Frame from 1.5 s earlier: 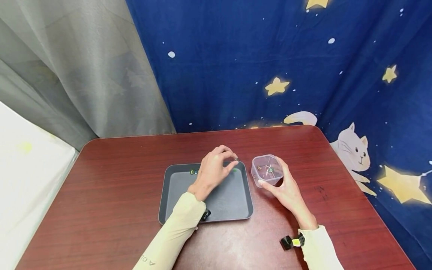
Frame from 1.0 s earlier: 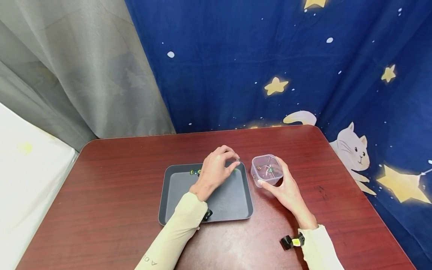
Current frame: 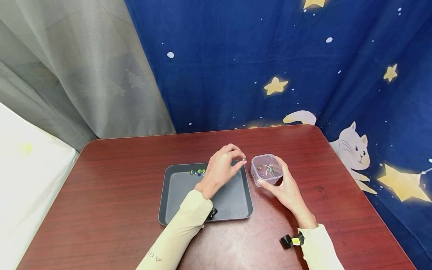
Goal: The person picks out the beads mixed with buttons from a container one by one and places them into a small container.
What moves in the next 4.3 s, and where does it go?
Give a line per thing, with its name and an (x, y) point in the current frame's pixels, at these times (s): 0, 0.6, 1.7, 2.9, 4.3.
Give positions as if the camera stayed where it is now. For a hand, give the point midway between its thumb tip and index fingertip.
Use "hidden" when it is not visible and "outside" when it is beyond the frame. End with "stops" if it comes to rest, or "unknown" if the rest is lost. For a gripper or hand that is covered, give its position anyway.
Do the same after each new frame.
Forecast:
small green-yellow glass bead: (245, 159) (252, 160) (257, 162) (259, 168) (262, 167)
left hand: (242, 161) (248, 163) (254, 166) (255, 169) (251, 166)

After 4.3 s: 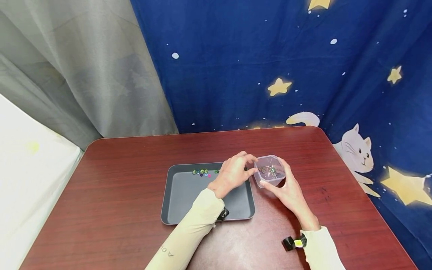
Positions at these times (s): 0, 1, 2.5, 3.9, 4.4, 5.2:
left hand: (253, 167) (242, 165) (228, 165) (218, 167) (214, 168) (206, 170)

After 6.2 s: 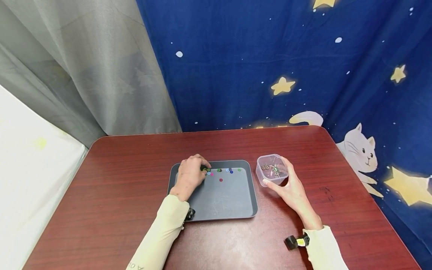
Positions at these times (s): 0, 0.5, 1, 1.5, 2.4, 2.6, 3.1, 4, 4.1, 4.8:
small green-yellow glass bead: (209, 170) (209, 170) (208, 170) (208, 170) (211, 170) (212, 168) (214, 164) (219, 161) (219, 161) (225, 160)
left hand: (204, 170) (204, 171) (204, 171) (204, 172) (206, 170) (207, 169) (210, 165) (215, 162) (215, 162) (222, 162)

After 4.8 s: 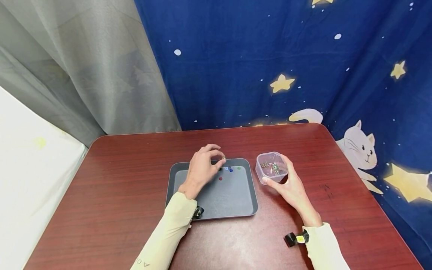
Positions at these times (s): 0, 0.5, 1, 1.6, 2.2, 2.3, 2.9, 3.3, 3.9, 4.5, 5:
small green-yellow glass bead: (225, 158) (230, 159) (233, 158) (237, 158) (240, 157) (241, 158) (245, 158) (247, 158) (250, 159) (254, 159) (256, 160)
left hand: (221, 161) (226, 161) (229, 160) (234, 160) (236, 159) (237, 159) (241, 160) (243, 160) (246, 160) (250, 161) (253, 162)

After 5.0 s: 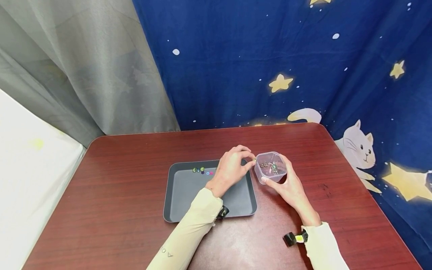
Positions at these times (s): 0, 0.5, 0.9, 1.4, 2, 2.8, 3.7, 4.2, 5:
small green-yellow glass bead: (255, 160) (258, 160) (259, 161) (262, 162) stops
left hand: (252, 162) (255, 163) (256, 163) (258, 164) (260, 165) (260, 167) (259, 167) (257, 166) (253, 164)

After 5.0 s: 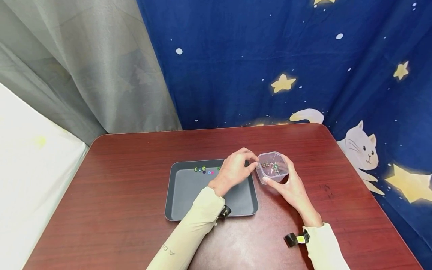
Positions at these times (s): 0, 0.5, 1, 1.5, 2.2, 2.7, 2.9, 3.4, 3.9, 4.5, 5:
left hand: (255, 164) (249, 164) (244, 164) (239, 164) (234, 164) (229, 162) (226, 162) (222, 164) (217, 165) (213, 166) (206, 168)

